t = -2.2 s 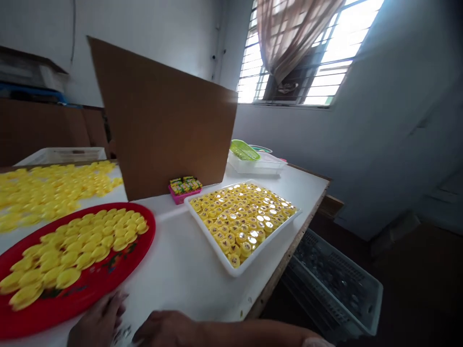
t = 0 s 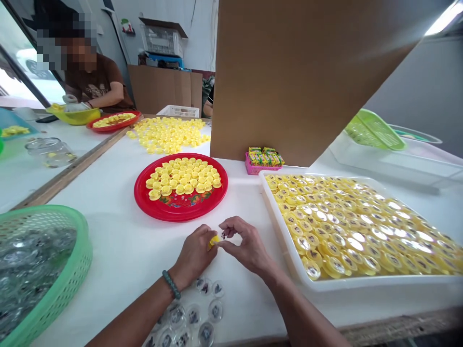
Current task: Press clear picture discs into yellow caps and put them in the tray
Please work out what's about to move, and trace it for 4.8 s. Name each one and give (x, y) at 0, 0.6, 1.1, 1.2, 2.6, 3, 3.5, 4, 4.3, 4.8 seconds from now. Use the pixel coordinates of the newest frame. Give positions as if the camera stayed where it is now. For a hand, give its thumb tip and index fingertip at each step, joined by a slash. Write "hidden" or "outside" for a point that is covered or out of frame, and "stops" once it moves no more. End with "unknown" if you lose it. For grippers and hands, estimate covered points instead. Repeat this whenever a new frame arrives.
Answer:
yellow plastic cap: (214, 240) (212, 240) (211, 240) (211, 240) (213, 244) (227, 233) (231, 230) stops
clear picture disc: (224, 234) (218, 232) (221, 229) (220, 233) (213, 240) (228, 230) (232, 228) stops
clear picture disc: hidden hidden hidden hidden hidden (197, 250) (198, 246) (202, 244) (200, 244) (204, 235)
left hand: (212, 245)/(221, 239) (216, 231)/(216, 231) (208, 231)/(210, 220) (207, 238)/(211, 226) (212, 236)/(212, 230) (204, 257)/(199, 249) (200, 249)/(199, 242) (203, 247)/(203, 238) (204, 248)/(202, 238) (205, 236)/(202, 224)
right hand: (220, 243)/(221, 229) (219, 241)/(215, 227) (219, 235)/(218, 224) (219, 238)/(216, 227) (215, 242)/(211, 242) (224, 236)/(221, 227) (206, 262)/(197, 244) (205, 256)/(202, 245) (202, 260)/(198, 248) (202, 247)/(205, 234)

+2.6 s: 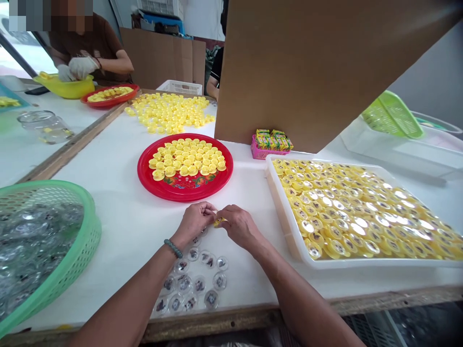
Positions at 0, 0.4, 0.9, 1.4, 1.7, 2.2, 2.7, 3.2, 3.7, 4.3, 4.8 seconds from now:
yellow plastic cap: (219, 223) (234, 213) (239, 209) stops
clear picture disc: (219, 220) (234, 211) (240, 208) stops
clear picture disc: hidden (202, 228) (204, 224) (208, 223) (206, 223) (211, 214) (216, 215) (215, 213) (216, 212) (226, 210) (230, 209)
left hand: (217, 216)/(217, 210) (209, 235)/(205, 227) (205, 227)/(205, 220) (210, 226)/(209, 217) (210, 227)/(208, 217) (212, 215)/(209, 204) (215, 219)/(214, 210) (218, 217)/(216, 209) (215, 212)/(213, 208) (196, 185)/(193, 181) (187, 174)/(186, 169)
right hand: (220, 222)/(217, 222) (229, 216)/(226, 207) (211, 239)/(203, 222) (210, 234)/(208, 224) (207, 237)/(204, 226) (208, 225)/(212, 213) (215, 221)/(221, 215) (221, 214)/(220, 212) (217, 221)/(218, 213) (225, 215)/(224, 206) (226, 214)/(227, 206)

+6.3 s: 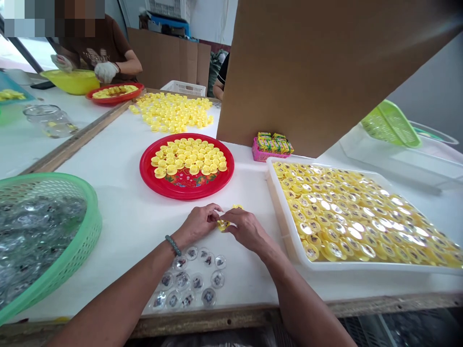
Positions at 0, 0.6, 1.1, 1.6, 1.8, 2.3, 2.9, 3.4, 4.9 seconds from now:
yellow plastic cap: (223, 226) (224, 225) (230, 229) (236, 212) (238, 210) (235, 217) stops
clear picture disc: (224, 224) (225, 223) (228, 228) (235, 212) (237, 210) (236, 211) hidden hidden hidden
yellow plastic cap: (160, 173) (160, 173) (160, 173) (160, 173) (160, 173) (162, 174) (208, 215) hidden hidden
clear picture disc: hidden hidden hidden (204, 231) (204, 231) (203, 235) (224, 215) (219, 215) (217, 216)
left hand: (219, 223)/(224, 214) (221, 223)/(224, 213) (229, 226)/(223, 217) (195, 186)/(194, 183) (167, 171)/(164, 165) (166, 171)/(162, 165) (209, 216)/(212, 211) (220, 216)/(221, 214) (217, 217)/(215, 218)
right hand: (225, 228)/(218, 223) (226, 228)/(220, 225) (226, 233)/(222, 230) (235, 216)/(236, 215) (234, 215)/(236, 211) (205, 238)/(202, 241) (222, 218)/(220, 213) (224, 219)/(222, 213) (220, 219)/(217, 211)

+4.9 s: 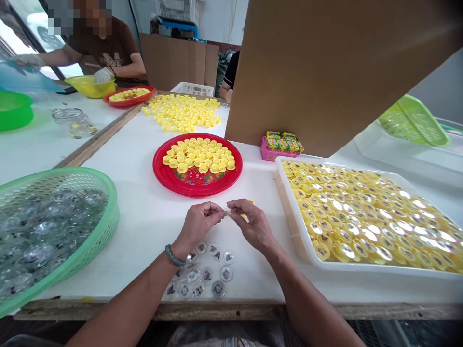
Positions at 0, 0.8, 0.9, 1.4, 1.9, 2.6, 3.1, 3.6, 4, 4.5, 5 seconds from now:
yellow plastic cap: hidden (218, 212) (219, 213) (222, 215) (225, 220) (227, 223) (229, 225) (239, 210) (243, 209) stops
clear picture disc: (226, 212) (230, 214) (232, 213) (234, 214) (230, 218) (228, 221) (229, 224) (240, 208) stops
yellow plastic cap: hidden hidden hidden hidden hidden hidden hidden hidden (183, 167) (200, 184) (222, 206)
left hand: (227, 213)/(225, 214) (218, 216)/(222, 211) (218, 217)/(223, 212) (224, 220)/(228, 211) (223, 222)/(230, 205) (227, 220)/(228, 207) (229, 220)/(226, 214) (218, 199)/(217, 198) (186, 166)/(182, 162) unknown
right hand: (229, 214)/(227, 207) (228, 220)/(225, 210) (229, 219)/(227, 210) (232, 220)/(229, 211) (232, 223)/(224, 219) (230, 224)/(224, 222) (226, 226)/(224, 222) (241, 212)/(239, 212) (227, 223)/(220, 217) (213, 249)/(211, 244) (223, 256)/(218, 255)

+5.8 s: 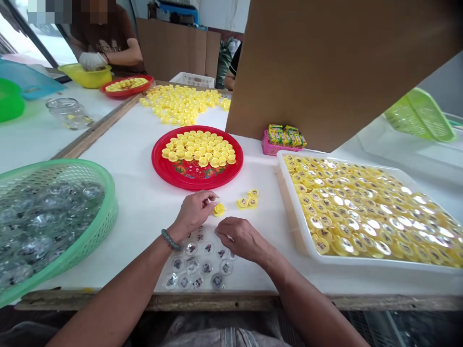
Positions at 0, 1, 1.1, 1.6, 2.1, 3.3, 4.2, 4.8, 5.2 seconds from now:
yellow plastic cap: (219, 209) (219, 209) (219, 209) (221, 213) (220, 216) (228, 214) stops
clear picture disc: (218, 234) (232, 206) (235, 204) (240, 203) (234, 212) (230, 212) stops
left hand: (217, 203)/(219, 199) (229, 201)/(229, 205) (226, 203)/(229, 200) (230, 216)/(221, 202) (223, 221)/(226, 213) (227, 214)/(226, 207) (231, 215)/(228, 209) stops
right hand: (221, 233)/(219, 240) (230, 210)/(228, 200) (233, 209)/(232, 199) (236, 208)/(237, 198) (232, 218)/(230, 209) (230, 220)/(230, 219) (231, 222)/(231, 219) (232, 220)/(229, 219) (232, 221)/(228, 222)

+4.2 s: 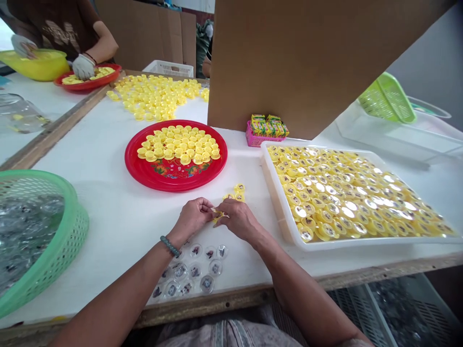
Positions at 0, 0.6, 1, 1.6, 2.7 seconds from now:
right hand: (218, 222)/(217, 218) (218, 219)/(215, 219) (219, 220)/(214, 222) (216, 219)/(215, 215) (218, 218)/(215, 209)

